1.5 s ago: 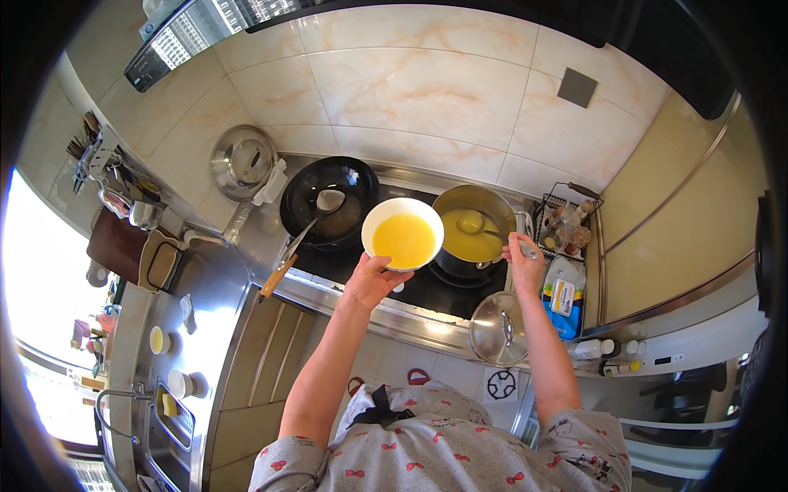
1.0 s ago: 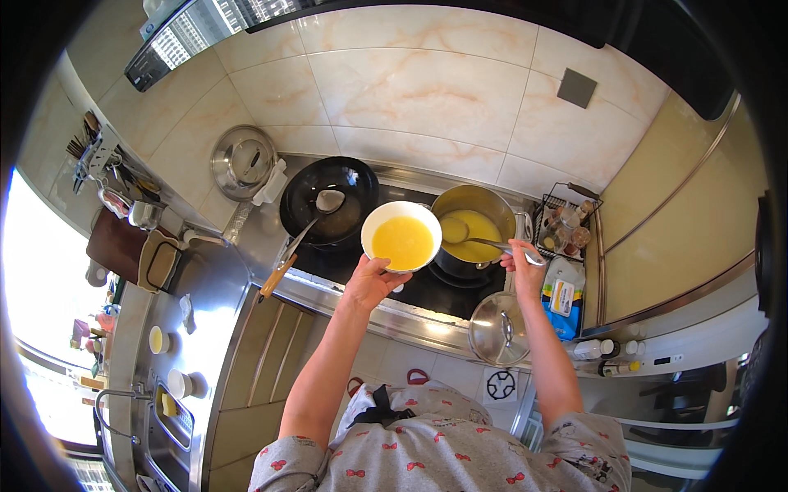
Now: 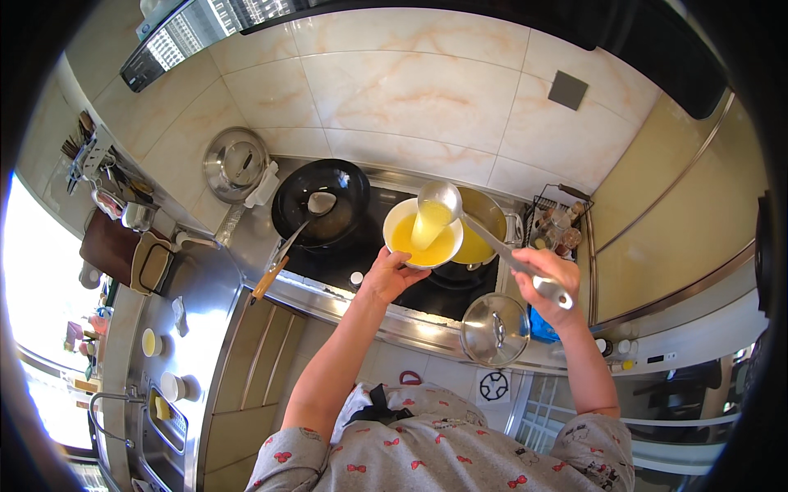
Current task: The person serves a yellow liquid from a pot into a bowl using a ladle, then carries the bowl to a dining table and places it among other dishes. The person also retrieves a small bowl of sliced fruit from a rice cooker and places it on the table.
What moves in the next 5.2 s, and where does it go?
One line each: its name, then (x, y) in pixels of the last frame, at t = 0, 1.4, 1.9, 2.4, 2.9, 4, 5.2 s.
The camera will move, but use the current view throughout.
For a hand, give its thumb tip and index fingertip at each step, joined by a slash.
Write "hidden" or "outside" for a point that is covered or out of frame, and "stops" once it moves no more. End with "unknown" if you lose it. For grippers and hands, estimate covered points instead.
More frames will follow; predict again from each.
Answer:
large white bowl of yellow soup: (421, 235) (393, 236) (390, 237) (390, 238) (409, 235) (405, 235) (410, 240)
steel ladle: (483, 232) (496, 240) (479, 236) (476, 243) (500, 212) (500, 230) (482, 231)
left hand: (409, 253)/(406, 237) (380, 261)/(378, 241) (377, 263)/(376, 243) (376, 263)/(375, 243) (396, 258)/(393, 240) stops
right hand: (518, 275)/(520, 256) (522, 238)/(519, 237) (497, 250)/(496, 241) (511, 257)/(506, 247) (557, 231)/(546, 216) (538, 248)/(533, 238) (533, 268)/(526, 248)

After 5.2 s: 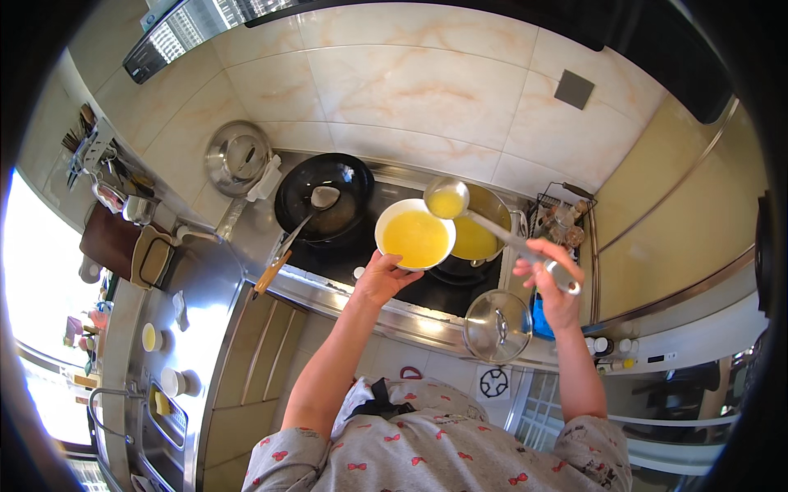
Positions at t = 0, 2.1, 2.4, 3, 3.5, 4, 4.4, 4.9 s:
large white bowl of yellow soup: (415, 235) (309, 322) (281, 355) (229, 401) (187, 437) (179, 473) outside outside
steel ladle: (490, 228) (474, 238) hidden hidden hidden hidden hidden hidden
steel pot lid: (497, 326) (467, 325) (439, 242) (469, 210) (453, 203) hidden hidden hidden
left hand: (400, 258)/(398, 238) (300, 358)/(302, 332) (280, 390)/(278, 367) (238, 431)/(237, 414) (198, 460)/(197, 446) (191, 490)/(191, 482) outside outside
right hand: (539, 265)/(533, 245) (474, 314)/(486, 321) (447, 224)/(462, 229) (473, 191)/(484, 198) (431, 145)/(438, 131) (183, 373)/(178, 370) (188, 468)/(187, 471) outside

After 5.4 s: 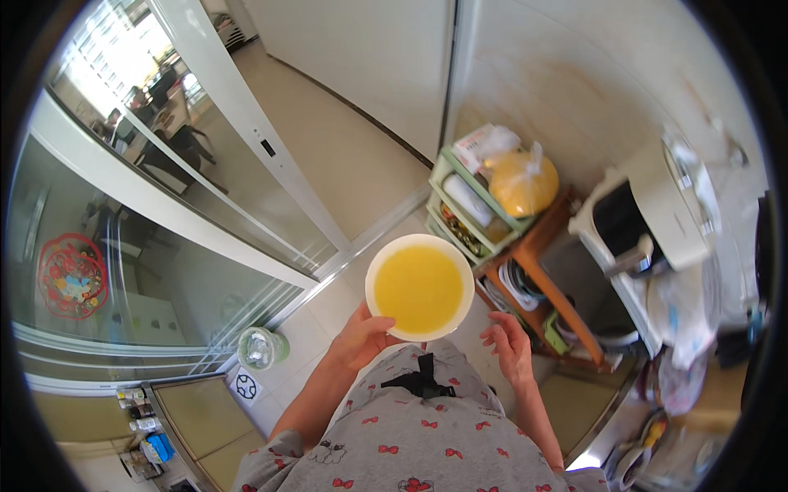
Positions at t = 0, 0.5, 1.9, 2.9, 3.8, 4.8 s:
large white bowl of yellow soup: (420, 288) (376, 117) (226, 63) (145, 114) (130, 164) (133, 164)
left hand: (394, 318)/(401, 286) (369, 156)/(369, 151) (229, 73)/(230, 83) (150, 124)/(149, 132) (138, 171)/(137, 179) (150, 151)/(152, 156)
right hand: (497, 329)/(492, 316) (419, 137)/(414, 129) (248, 62)/(242, 66) (159, 111)/(155, 115) (151, 146)/(154, 147) (156, 136)/(160, 137)

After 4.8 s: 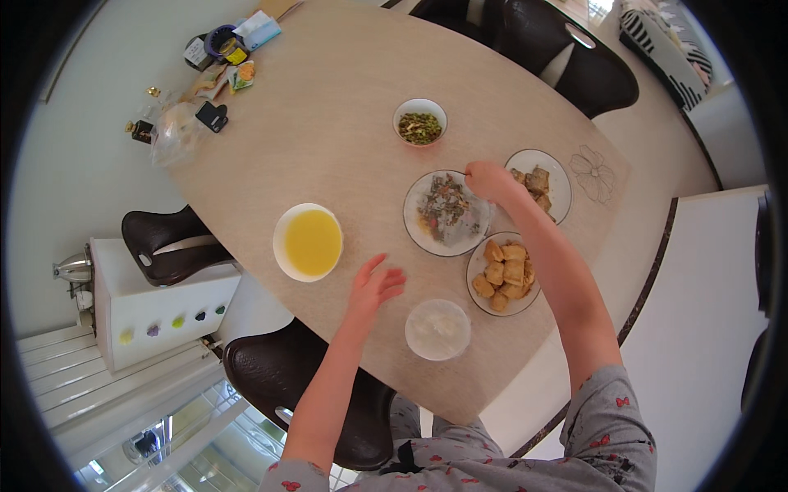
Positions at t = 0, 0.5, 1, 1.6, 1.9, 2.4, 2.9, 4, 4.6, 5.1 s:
plate of stir-fried greens with red pepper: (446, 213) (422, 199) (419, 196) (451, 184) (456, 178) (456, 178) (456, 178) (456, 178) hidden hidden
clear plastic wrap: (456, 214) (429, 201) (433, 195) (424, 184) (422, 192) (411, 216) (403, 225) (295, 491) outside outside
plate of golden fried pieces: (504, 273) (504, 273) (504, 273) (504, 273) (504, 273) (504, 273) (499, 270) outside hidden hidden
left hand: (383, 269)/(382, 257) (398, 231)/(390, 218) (397, 228)/(387, 215) (410, 203)/(411, 196) (406, 204)/(421, 200) (406, 221)/(403, 205) (391, 228)/(386, 215) (300, 486)/(301, 466) outside outside
right hand: (469, 176)/(472, 183) (458, 176)/(457, 191) (477, 169)/(469, 174) (410, 190)/(412, 192) (414, 212)/(418, 213) (464, 244)/(465, 238) (536, 277)/(535, 272) (312, 485)/(297, 471) outside outside

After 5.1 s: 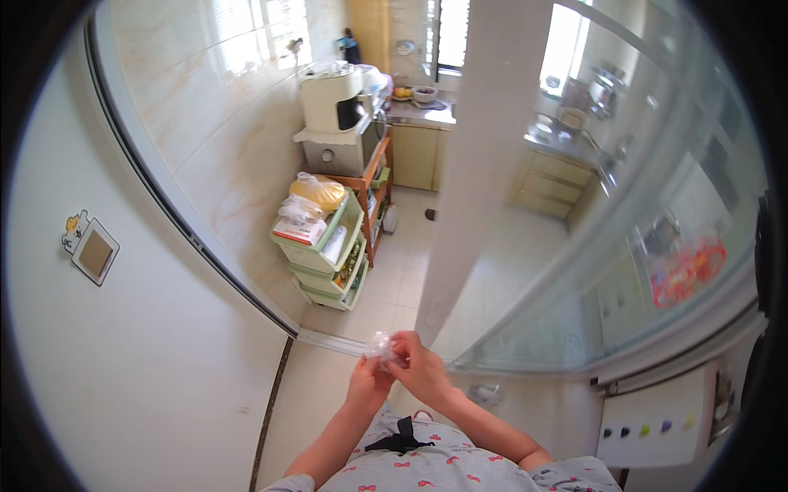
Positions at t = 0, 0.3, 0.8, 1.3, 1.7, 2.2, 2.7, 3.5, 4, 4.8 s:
clear plastic wrap: (380, 349) (338, 289) (416, 269) (464, 307) (543, 333) hidden hidden hidden hidden hidden
left hand: (378, 353)/(387, 342) (339, 289)/(349, 282) (324, 228)/(332, 225) (381, 199)/(388, 199) (456, 181)/(461, 185) (513, 163)/(515, 170) (530, 124)/(533, 128) (528, 125)/(523, 128) (535, 132)/(529, 136) (536, 133)/(533, 134)
right hand: (391, 362)/(395, 345) (349, 286)/(347, 277) (418, 267)/(423, 267) (472, 304)/(474, 306) (548, 331)/(550, 337) (559, 308)/(564, 318) (576, 220)/(581, 223) (606, 66)/(606, 64) (607, 66)/(607, 66) (608, 61)/(606, 58)

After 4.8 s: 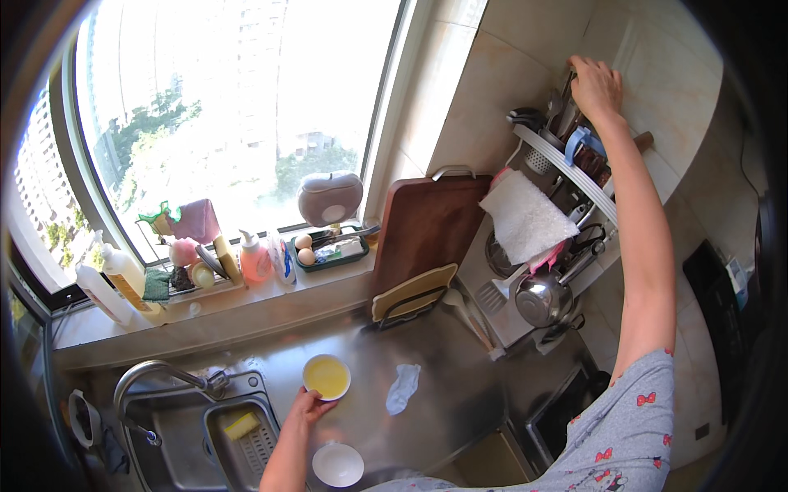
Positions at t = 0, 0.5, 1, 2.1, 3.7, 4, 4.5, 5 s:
small white bowl of yellow soup: (326, 376) (258, 423) hidden hidden hidden hidden hidden hidden
left hand: (321, 395)/(314, 381) (272, 431)/(260, 410) outside unknown
right hand: (583, 76)/(573, 62) (520, 110)/(507, 79) outside/(209, 490) (142, 454)/(126, 437) unknown

